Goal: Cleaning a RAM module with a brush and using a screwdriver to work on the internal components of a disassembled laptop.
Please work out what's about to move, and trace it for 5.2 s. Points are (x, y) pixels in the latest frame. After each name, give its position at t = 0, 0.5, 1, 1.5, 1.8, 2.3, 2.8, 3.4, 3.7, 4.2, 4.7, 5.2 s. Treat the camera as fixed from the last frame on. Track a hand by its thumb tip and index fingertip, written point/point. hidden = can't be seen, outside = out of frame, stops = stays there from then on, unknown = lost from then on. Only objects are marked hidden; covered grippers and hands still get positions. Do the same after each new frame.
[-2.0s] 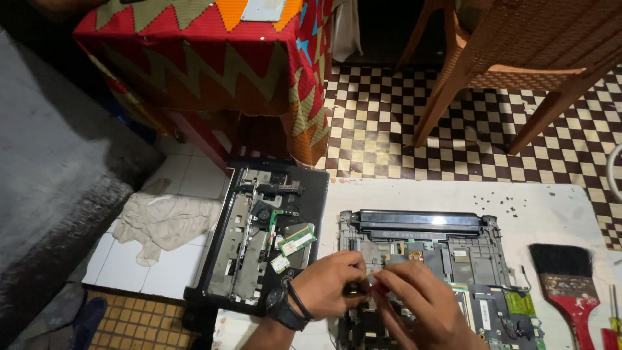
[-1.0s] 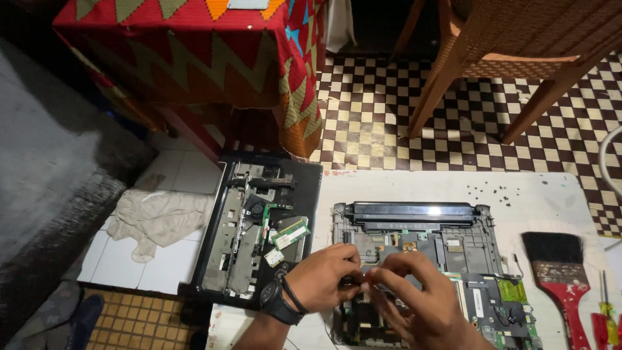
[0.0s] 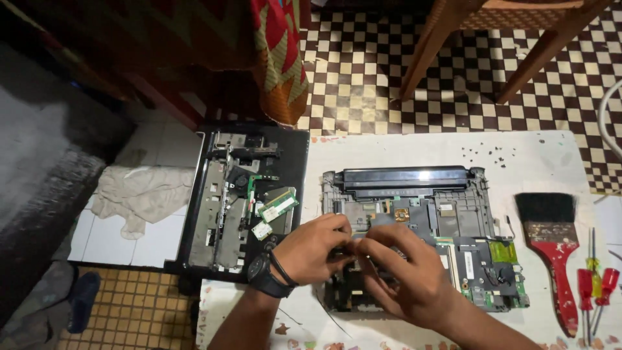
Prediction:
right hand: (362, 265)/(364, 243) (360, 265)/(356, 247) (361, 277)/(355, 248) (353, 278)/(349, 250) (351, 267)/(351, 245) (360, 256)/(350, 245) (354, 255)/(351, 247) (357, 252)/(355, 245) (356, 253)/(346, 247) (352, 266)/(349, 241) (348, 277)/(346, 240) (358, 276)/(350, 237)

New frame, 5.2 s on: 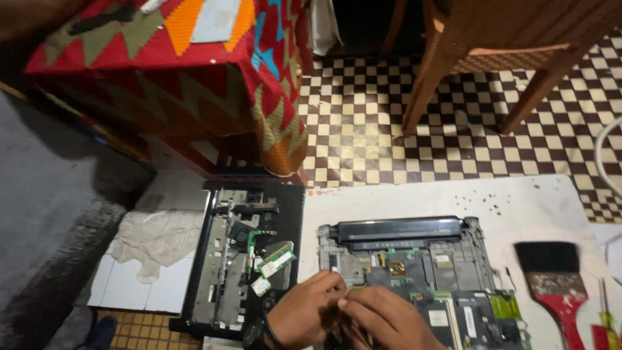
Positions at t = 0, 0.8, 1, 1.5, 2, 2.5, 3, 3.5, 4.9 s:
red-handled screwdriver: hidden (347, 319) hidden hidden hidden hidden (355, 310) (434, 294) (423, 289)
left hand: (342, 307)/(344, 307) (335, 312)/(342, 311) (349, 312)/(345, 310) (353, 310)/(336, 310) (353, 310)/(335, 315) (348, 313)/(346, 302) (350, 312)/(344, 308) (350, 300)/(344, 299) (479, 203)/(479, 203)
right hand: (344, 339)/(337, 298) (350, 343)/(342, 321) (355, 344)/(347, 317) (352, 339)/(341, 312) (349, 338)/(340, 313) (349, 331)/(340, 306) (359, 319)/(356, 295) (438, 292)/(439, 269) (436, 312)/(429, 293)

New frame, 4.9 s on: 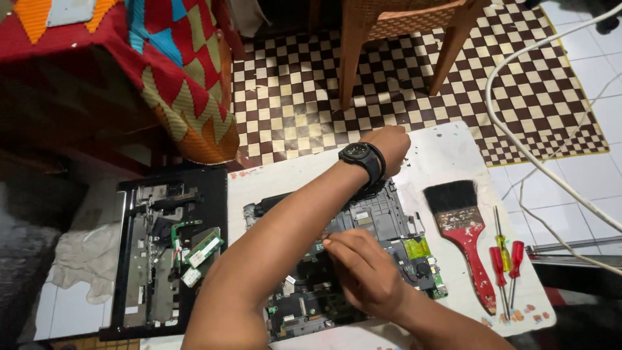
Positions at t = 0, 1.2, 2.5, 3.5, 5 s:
red-handled screwdriver: (324, 243) (347, 287) (406, 266) (388, 295) (378, 302)
left hand: (393, 158)/(394, 159) (265, 240)/(253, 239) (267, 241)/(255, 255) stops
right hand: (337, 262)/(328, 246) (397, 285)/(429, 292) (432, 241)/(433, 234) (361, 277)/(358, 251) (348, 288)/(357, 297)

